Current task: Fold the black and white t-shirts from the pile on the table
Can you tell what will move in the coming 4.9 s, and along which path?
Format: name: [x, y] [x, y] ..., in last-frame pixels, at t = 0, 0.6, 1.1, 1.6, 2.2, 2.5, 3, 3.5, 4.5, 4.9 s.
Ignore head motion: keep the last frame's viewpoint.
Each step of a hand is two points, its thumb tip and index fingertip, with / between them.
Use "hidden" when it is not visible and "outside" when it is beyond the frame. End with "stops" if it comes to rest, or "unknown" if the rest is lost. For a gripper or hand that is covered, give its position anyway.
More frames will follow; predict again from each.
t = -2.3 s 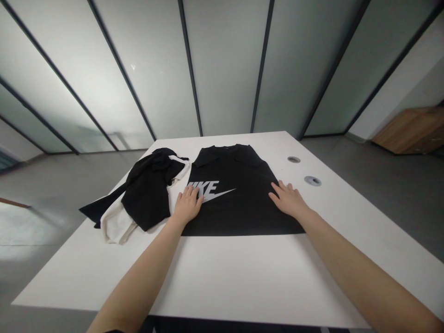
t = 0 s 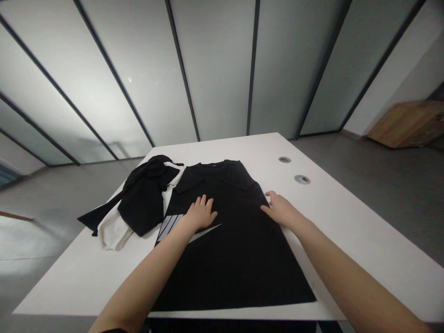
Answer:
black Nike t-shirt: [221, 216] [214, 217] [209, 215] [205, 216] [206, 216] [205, 216] [204, 216] [205, 216] [205, 203] [206, 201]
left hand: [216, 212]/[212, 201] [256, 186]/[258, 184] [246, 181]/[249, 182] [223, 186]/[221, 187] [224, 185]/[221, 183] [223, 185]/[221, 185] [218, 183]/[214, 185] [217, 184]/[217, 180] [230, 180]/[229, 176] [231, 188]/[226, 185]
right hand: [262, 205]/[263, 196] [260, 203]/[259, 204] [248, 211]/[242, 198] [236, 236]/[223, 237] [231, 265]/[225, 270] [228, 267]/[217, 273] [223, 273]/[221, 278] [219, 268]/[212, 269] [223, 239]/[223, 215] [227, 230]/[228, 209]

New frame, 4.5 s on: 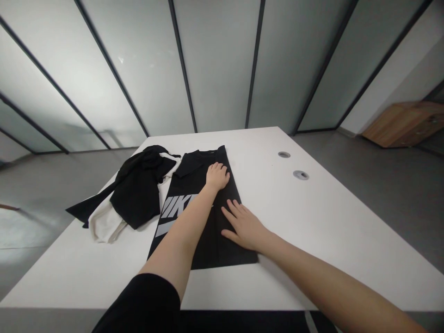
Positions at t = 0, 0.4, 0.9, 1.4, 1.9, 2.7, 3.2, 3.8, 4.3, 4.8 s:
black Nike t-shirt: [203, 196] [204, 194] [202, 184] [201, 185] [201, 186] [200, 186] [198, 187] [199, 187] [201, 188] [207, 203]
left hand: [229, 173]/[228, 169] [230, 182]/[225, 178] [226, 176]/[221, 168] [223, 177]/[223, 175] [216, 176]/[220, 173] [212, 179]/[215, 178] [212, 183]/[216, 178] [222, 178]/[221, 174] [233, 187]/[225, 177] [241, 221]/[236, 216]
right hand: [221, 233]/[221, 209] [225, 224]/[227, 203] [223, 245]/[217, 220] [226, 239]/[226, 246] [225, 215]/[223, 219] [215, 189]/[215, 178] [207, 233]/[207, 210] [238, 192]/[228, 201] [258, 179]/[253, 185] [239, 192]/[228, 195]

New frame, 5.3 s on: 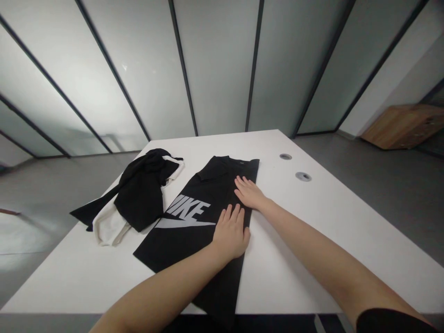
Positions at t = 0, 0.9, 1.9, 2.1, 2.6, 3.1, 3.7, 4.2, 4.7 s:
black Nike t-shirt: [210, 205] [208, 209] [205, 217] stops
left hand: [247, 228]/[242, 210] [241, 194]/[240, 191] [246, 219]/[244, 204] [246, 220]/[245, 204] [245, 219]/[240, 202] [243, 217]/[236, 204] [246, 219]/[238, 203] [247, 218]/[230, 199] [250, 219]/[233, 199]
right hand: [235, 190]/[234, 180] [244, 177]/[241, 183] [245, 181]/[251, 173] [244, 179]/[253, 171] [248, 175]/[256, 167] [238, 184]/[247, 175] [242, 177]/[255, 170] [234, 191]/[235, 183] [237, 193]/[249, 182]

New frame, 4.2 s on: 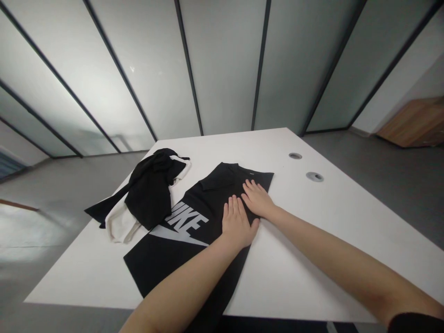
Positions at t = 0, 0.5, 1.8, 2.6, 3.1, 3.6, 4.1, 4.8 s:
black Nike t-shirt: [213, 216] [214, 216] [220, 199] [221, 196] [226, 173] [227, 169] [237, 168] [234, 174]
left hand: [256, 219]/[238, 199] [259, 220]/[241, 200] [255, 200]/[243, 184] [243, 237]/[237, 215] [253, 193]/[243, 181] [243, 193]/[248, 193] [230, 190]/[233, 192] [222, 195]/[222, 196]
right hand: [242, 192]/[243, 183] [245, 194]/[257, 182] [250, 180]/[246, 174] [252, 175]/[249, 171] [249, 176]/[243, 176] [252, 179]/[248, 175] [255, 172]/[253, 166] [239, 190]/[236, 183]

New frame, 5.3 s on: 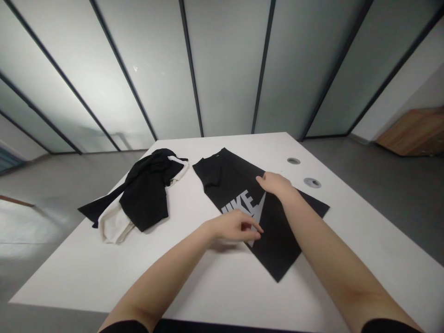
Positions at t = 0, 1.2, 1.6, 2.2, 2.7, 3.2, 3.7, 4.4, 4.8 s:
black Nike t-shirt: [248, 192] [247, 202] [249, 196] [242, 196] [244, 196] [247, 194] [247, 193] [246, 189] [245, 200]
left hand: [257, 233]/[260, 230] [213, 204]/[215, 204] [224, 204]/[222, 199] [220, 215]/[215, 210] [210, 224]/[208, 221] [227, 223]/[225, 222] [216, 216]/[219, 215] [196, 207]/[196, 209] [193, 223]/[190, 225]
right hand: [256, 177]/[261, 179] [248, 206]/[242, 190] [244, 192]/[243, 182] [232, 203]/[229, 189] [274, 206]/[269, 204] [239, 222]/[238, 225] [262, 219]/[253, 218] [310, 200]/[308, 200] [310, 206]/[309, 207]

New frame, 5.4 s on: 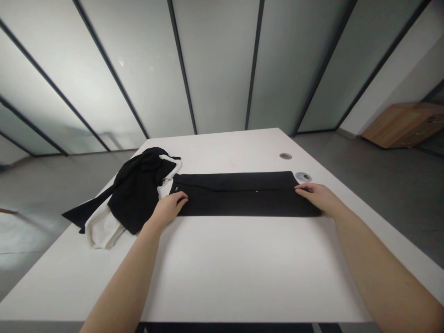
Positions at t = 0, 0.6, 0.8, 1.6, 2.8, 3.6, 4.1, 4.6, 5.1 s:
left hand: [185, 199]/[187, 200] [189, 208]/[186, 204] [188, 203]/[184, 208] [184, 196]/[189, 191] [195, 199]/[194, 199] [203, 202]/[209, 192] [201, 201]/[197, 190] [183, 196]/[182, 188] [204, 203]/[202, 191]
right hand: [294, 190]/[293, 191] [296, 189]/[296, 192] [296, 189]/[297, 191] [285, 185]/[280, 180] [273, 192]/[274, 182] [261, 195]/[258, 183] [269, 192]/[272, 182] [277, 188]/[284, 180] [256, 200]/[251, 187]

